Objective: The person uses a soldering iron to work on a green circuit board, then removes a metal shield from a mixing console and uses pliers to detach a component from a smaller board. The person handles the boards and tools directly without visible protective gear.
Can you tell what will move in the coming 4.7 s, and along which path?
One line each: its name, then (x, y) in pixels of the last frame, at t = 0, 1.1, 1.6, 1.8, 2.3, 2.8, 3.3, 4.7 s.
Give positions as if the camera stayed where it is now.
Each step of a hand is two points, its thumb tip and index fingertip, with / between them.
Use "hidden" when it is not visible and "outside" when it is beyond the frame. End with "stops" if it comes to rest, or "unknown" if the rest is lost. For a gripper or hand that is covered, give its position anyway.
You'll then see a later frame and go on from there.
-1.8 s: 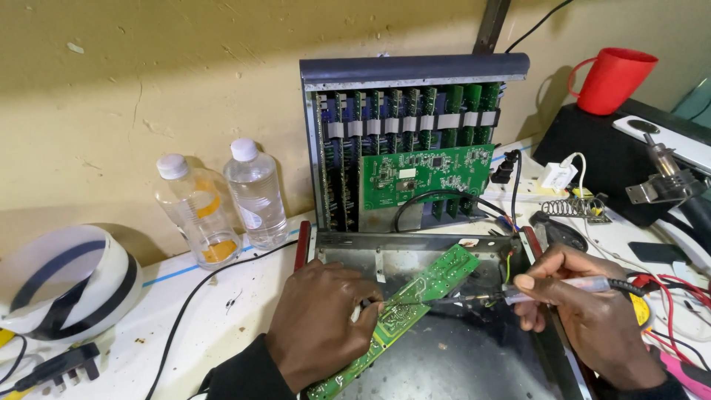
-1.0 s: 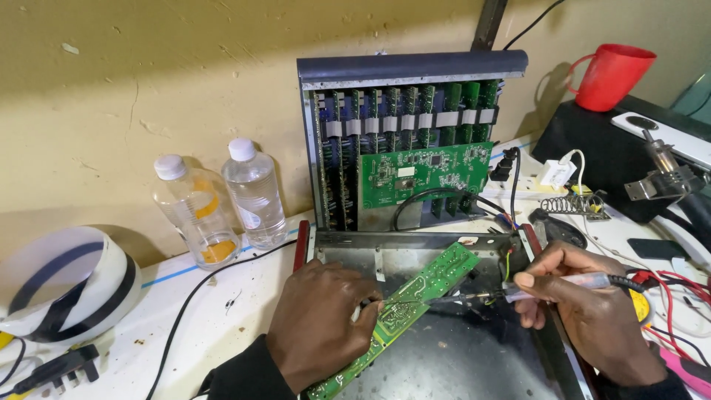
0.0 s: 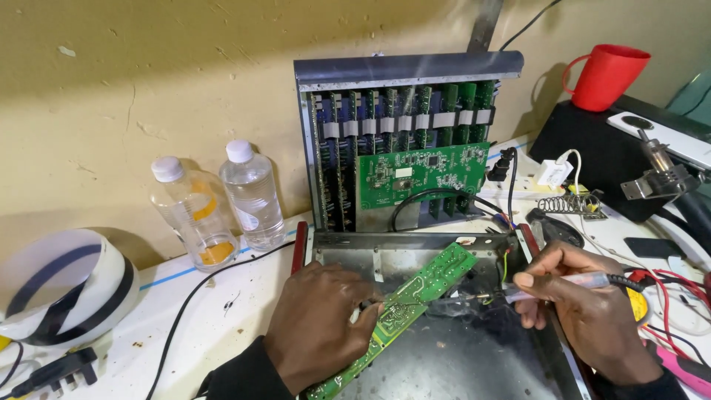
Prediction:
long narrow green circuit board: (394, 316) (394, 316) (394, 316) (394, 316) (409, 305) (437, 288) (449, 297) (445, 298)
soldering iron with translucent handle: (531, 289) (672, 251) outside (678, 229) (686, 221) (666, 215) stops
small white spool of solder wire: (355, 316) (346, 301) (240, 300) (238, 310) (233, 333) stops
left hand: (382, 309)/(382, 300) (383, 290)/(381, 295) (271, 280)/(253, 310) (266, 298)/(245, 326) (425, 331)/(398, 273) (430, 313)/(441, 271) (433, 292)/(461, 289) (433, 285)/(455, 278)
right hand: (522, 275)/(527, 288) (651, 233)/(667, 248) (710, 213)/outside (679, 211)/(686, 215) (668, 221)/(660, 221) (506, 248)/(499, 205) (504, 262)/(495, 215) (464, 286)/(487, 211)

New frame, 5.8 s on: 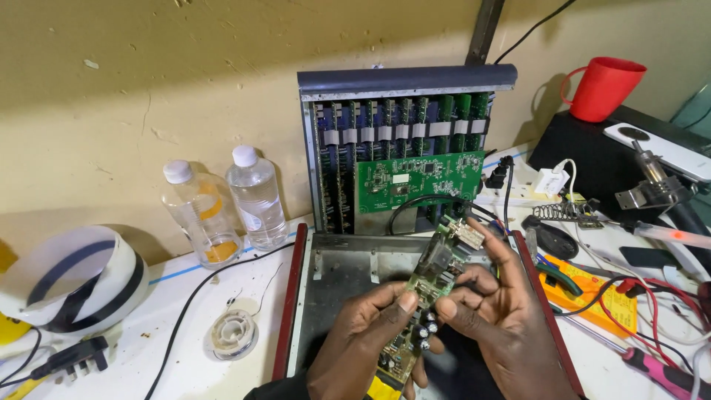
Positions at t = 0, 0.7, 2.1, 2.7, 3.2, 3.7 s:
long narrow green circuit board: (421, 308) (420, 321) (400, 267) (434, 244) (438, 247) (433, 281)
left hand: (413, 287)/(423, 277) (421, 317)/(447, 311) (372, 266)/(349, 217) (418, 315)/(424, 278) (427, 319)/(428, 284) (420, 314)/(422, 295)
right hand: (445, 302)/(478, 222) (457, 289)/(474, 227) (411, 356)/(409, 310) (428, 354)/(434, 289) (414, 360)/(436, 292) (406, 343)/(448, 289)

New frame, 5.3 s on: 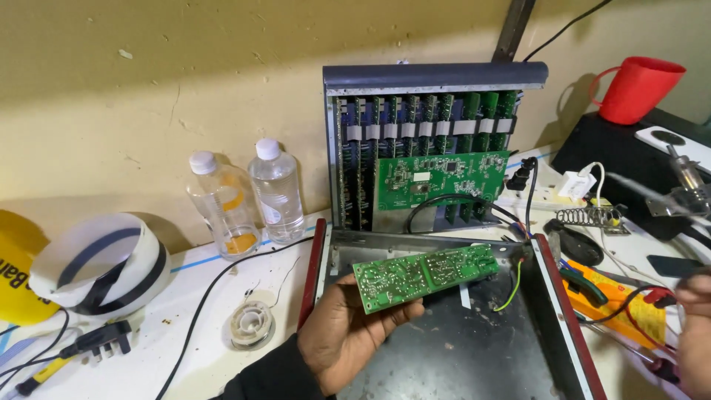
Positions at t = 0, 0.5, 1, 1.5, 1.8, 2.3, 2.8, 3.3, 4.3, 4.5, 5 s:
long narrow green circuit board: (424, 277) (421, 268) (420, 267) (421, 266) (423, 253) (421, 251) (420, 251) (419, 249) (421, 252) stops
soldering iron with translucent handle: (687, 213) (534, 314) (522, 317) (523, 312) (527, 302) (522, 306) stops
left hand: (373, 273)/(405, 271) (365, 260)/(397, 253) (367, 262)/(397, 255) (365, 260)/(396, 247) (345, 239)/(390, 236) (347, 229)/(379, 223) (345, 229)/(375, 223) (341, 226)/(376, 221) (364, 261)/(385, 247) (375, 265)/(387, 253) (383, 265)/(398, 264)
right hand: outside/(708, 266) (535, 314)/(540, 309) (513, 333)/(525, 313) (523, 331)/(528, 316) (533, 319)/(533, 300) (523, 329)/(531, 301) (525, 323)/(528, 296) (515, 330)/(526, 304) (513, 331)/(526, 310) (514, 332)/(523, 305) (521, 323)/(526, 295)

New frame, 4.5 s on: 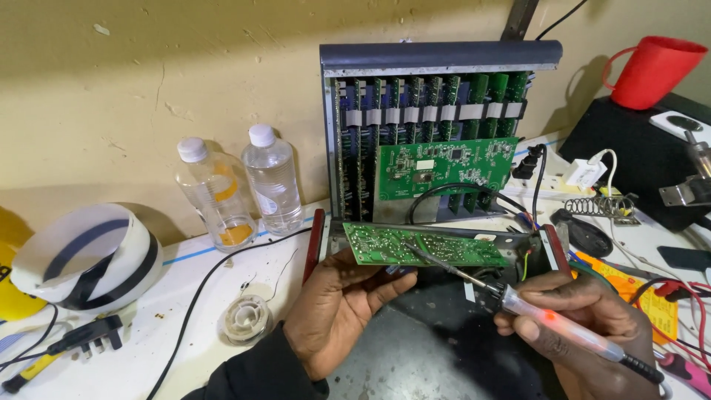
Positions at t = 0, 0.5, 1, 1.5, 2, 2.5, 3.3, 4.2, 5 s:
long narrow green circuit board: (424, 247) (428, 248) (431, 254) (428, 256) (427, 265) (420, 269) (414, 278) (417, 282) (419, 282)
soldering iron with translucent handle: (527, 306) (529, 303) (539, 298) (540, 299) (702, 252) (604, 282) (518, 316) (516, 318) (599, 277)
left hand: (375, 259)/(388, 246) (384, 259)/(400, 259) (389, 266)/(410, 266) (370, 252)/(411, 261) (370, 259)/(385, 246) (347, 300)/(378, 254) (364, 317)/(391, 262) (367, 319)/(393, 261) (365, 325)/(393, 263)
right hand: (522, 331)/(532, 302) (530, 321)/(535, 292) (551, 304)/(540, 290) (552, 303)/(543, 290) (703, 267)/(670, 260) (629, 288)/(614, 276) (513, 331)/(513, 303) (508, 327)/(512, 300) (581, 268)/(586, 256)

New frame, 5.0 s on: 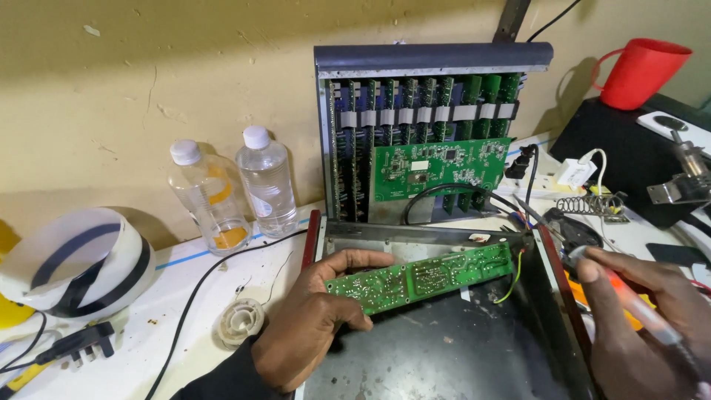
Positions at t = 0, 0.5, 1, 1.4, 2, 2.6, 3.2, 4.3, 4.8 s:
long narrow green circuit board: (418, 281) (417, 280) (415, 279) (417, 278) (420, 281) (421, 281) (423, 286) (145, 345) (159, 336)
soldering iron with translucent handle: (594, 272) (545, 295) (507, 328) (509, 329) (510, 339) (560, 284) (570, 279) outside outside
left hand: (364, 326)/(391, 263) (368, 316)/(389, 261) (375, 305)/(385, 254) (371, 309)/(386, 257) (366, 320)/(392, 262) (370, 327)/(399, 268) (384, 334)/(401, 273) (37, 356)/(82, 330) unknown
right hand: (577, 264)/(581, 252) (538, 293)/(542, 276) (500, 329)/(500, 309) (503, 326)/(501, 308) (502, 339)/(498, 314) (549, 273)/(555, 263) (564, 274)/(572, 258) outside outside

